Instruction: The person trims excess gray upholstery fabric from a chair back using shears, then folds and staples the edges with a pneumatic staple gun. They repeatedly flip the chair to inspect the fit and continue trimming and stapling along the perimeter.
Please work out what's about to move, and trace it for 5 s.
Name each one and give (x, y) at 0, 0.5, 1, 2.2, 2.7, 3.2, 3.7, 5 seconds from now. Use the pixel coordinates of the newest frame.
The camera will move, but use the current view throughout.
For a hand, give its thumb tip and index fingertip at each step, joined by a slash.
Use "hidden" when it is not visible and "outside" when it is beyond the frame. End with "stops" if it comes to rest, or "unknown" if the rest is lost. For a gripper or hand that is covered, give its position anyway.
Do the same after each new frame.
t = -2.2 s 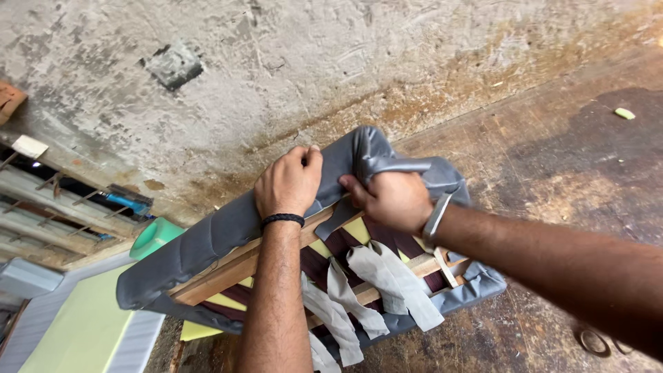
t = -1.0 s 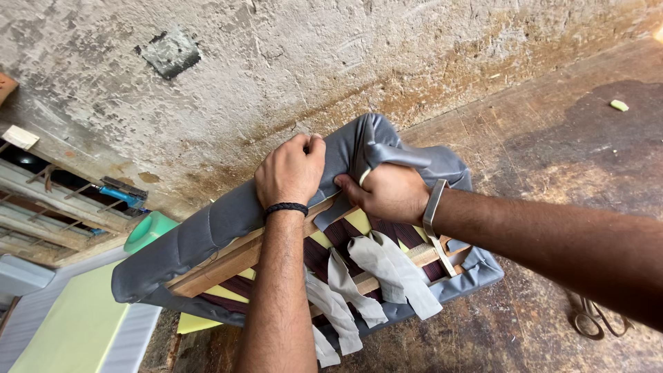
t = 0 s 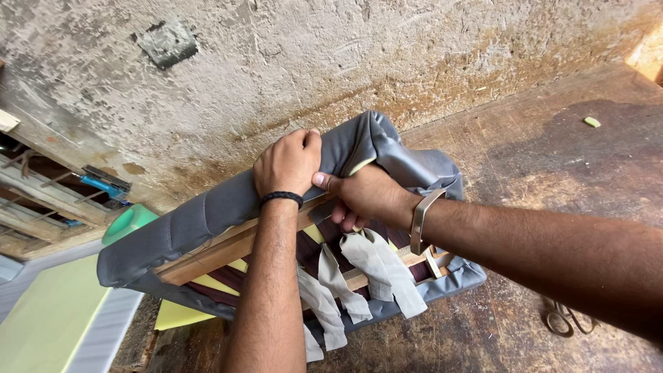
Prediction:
gray upholstered chair back: (311, 234) (308, 240) (315, 239) (361, 244) (372, 243) (366, 242) (358, 247) (306, 256)
left hand: (313, 132)/(309, 143) (315, 134)/(317, 140) (345, 164)/(338, 129) (422, 189)/(433, 168) (449, 206)/(459, 185) (439, 235)/(404, 180) (374, 266)/(336, 175) (293, 168)/(283, 174)
right hand: (316, 177)/(336, 206) (326, 198)/(338, 195) (376, 274)/(364, 276) (421, 198)/(412, 133) (445, 195)/(412, 153) (435, 197)/(409, 155) (429, 177)/(407, 145) (317, 206)/(344, 235)

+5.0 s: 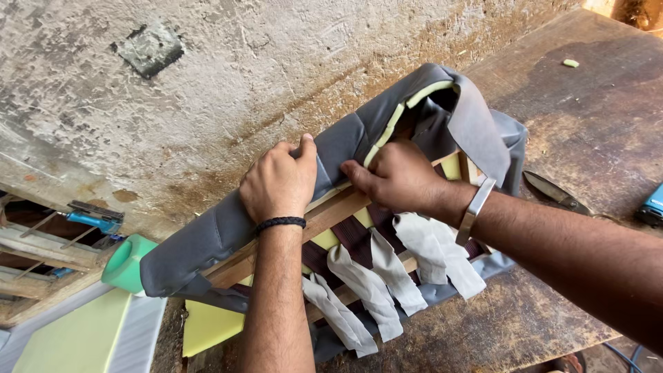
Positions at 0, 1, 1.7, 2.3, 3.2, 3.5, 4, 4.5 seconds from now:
gray upholstered chair back: (342, 228) (357, 216) (363, 216) (363, 214) (369, 216) (372, 218) (370, 221) (378, 213)
left hand: (307, 135)/(293, 150) (305, 130)/(295, 146) (310, 132)/(300, 148) (303, 134)/(290, 145) (293, 178)/(261, 165) (295, 177)/(263, 166) (298, 178)/(267, 168) (312, 185)/(277, 170)
right hand: (345, 168)/(379, 195) (347, 143)/(367, 183) (340, 157)/(356, 184) outside/(458, 3) (370, 85)/(360, 79) (373, 88)/(365, 82) (373, 91)/(367, 85) (390, 97)/(379, 83)

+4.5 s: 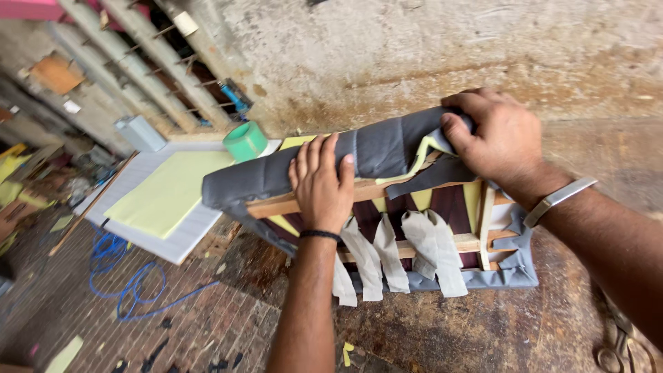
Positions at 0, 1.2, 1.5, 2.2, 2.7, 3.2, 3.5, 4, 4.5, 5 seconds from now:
gray upholstered chair back: (383, 204) (449, 233) (467, 213) (483, 201) (478, 200) (461, 203) (444, 218) (459, 216) (463, 219) (418, 208)
blue pneumatic staple gun: outside outside outside outside outside outside outside outside outside (601, 220)
left hand: (349, 156)/(332, 133) (513, 191)/(536, 184) (526, 172)/(522, 169) (524, 182)/(561, 130) (527, 153)/(512, 118) (534, 197)/(529, 105) (531, 194)/(516, 105) (527, 188)/(530, 99) (530, 188)/(537, 99) (486, 149)/(509, 93)
right hand: (444, 120)/(448, 104) (488, 180)/(493, 216) (519, 174)/(510, 193) (519, 204)/(529, 238) (530, 207)/(519, 231) (520, 209)/(516, 210) (541, 234)/(538, 232) outside outside (524, 243)/(536, 232)

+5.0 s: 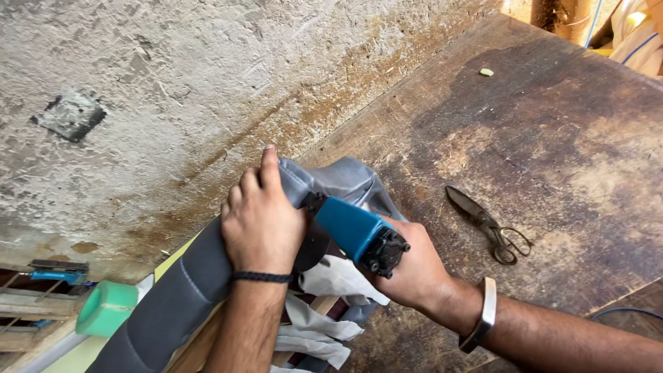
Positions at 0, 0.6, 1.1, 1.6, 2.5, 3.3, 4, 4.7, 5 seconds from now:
gray upholstered chair back: (264, 285) (263, 281) (253, 287) (247, 285) (289, 268) (403, 358) (336, 283) (325, 269) (328, 275)
blue pneumatic staple gun: (357, 233) (344, 240) (311, 254) (355, 235) (551, 236) (582, 232) stops
left hand: (287, 194)/(267, 145) (261, 182)/(256, 146) (231, 178)/(245, 154) (204, 164)/(229, 151) (308, 254)/(249, 189) outside (224, 352)/(236, 349) (305, 287)/(307, 277) (310, 294)/(311, 283)
right hand: (355, 257)/(359, 240) (339, 262)/(348, 252) (323, 279)/(322, 258) (371, 269)/(368, 229) (510, 214)/(518, 213) (460, 238)/(462, 247) (428, 226)/(446, 213) (312, 297)/(310, 275) (314, 295)/(315, 276)

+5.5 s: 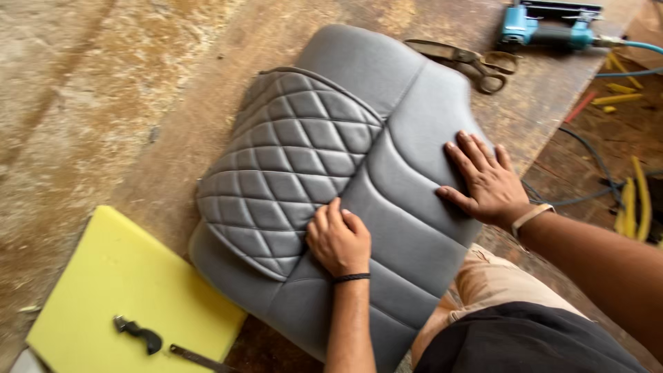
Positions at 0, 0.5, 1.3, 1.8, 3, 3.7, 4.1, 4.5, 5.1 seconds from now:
gray upholstered chair back: (347, 192) (336, 186) (341, 186) (344, 181) (343, 181) (336, 171) (336, 171) (336, 171) (352, 185)
left hand: (343, 210)/(337, 200) (352, 205)/(333, 189) (463, 180)/(424, 167) (466, 181)/(425, 168) (478, 199)/(445, 183) (491, 281)/(462, 264) (418, 333)/(407, 324) (357, 316)/(339, 307) (326, 244)/(307, 235)
right hand: (432, 190)/(439, 142) (439, 180)/(442, 135) (484, 176)/(461, 137) (485, 178)/(464, 138) (549, 174)/(536, 156) (547, 236)/(528, 223) (485, 275)/(464, 260) (378, 247)/(349, 223) (343, 227)/(327, 206)

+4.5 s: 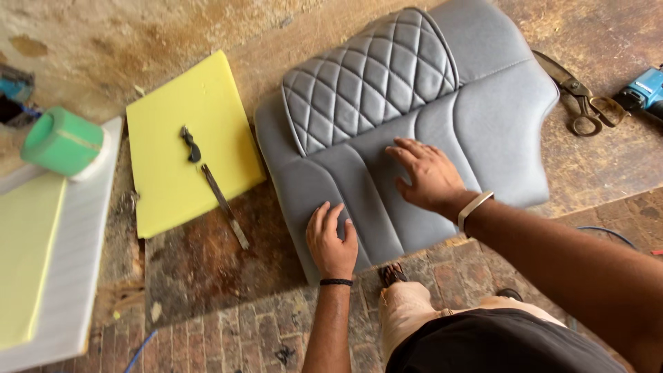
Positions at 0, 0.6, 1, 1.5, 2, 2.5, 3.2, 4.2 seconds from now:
gray upholstered chair back: (402, 135) (410, 151) (406, 153) (407, 150) (407, 146) (407, 165) (422, 177) (433, 192)
left hand: (347, 219)/(339, 204) (362, 160)/(353, 145) (366, 159)/(352, 143) (366, 158)/(352, 144) (357, 153)/(354, 140) (296, 104)/(294, 126) (289, 97)/(290, 110) (302, 96)/(295, 109)
right hand: (398, 180)/(390, 147) (382, 155)/(382, 134) (384, 153)/(383, 132) (384, 151)/(383, 132) (386, 152)/(385, 130) (409, 48)/(422, 51) (395, 35)/(404, 40) (387, 31)/(405, 40)

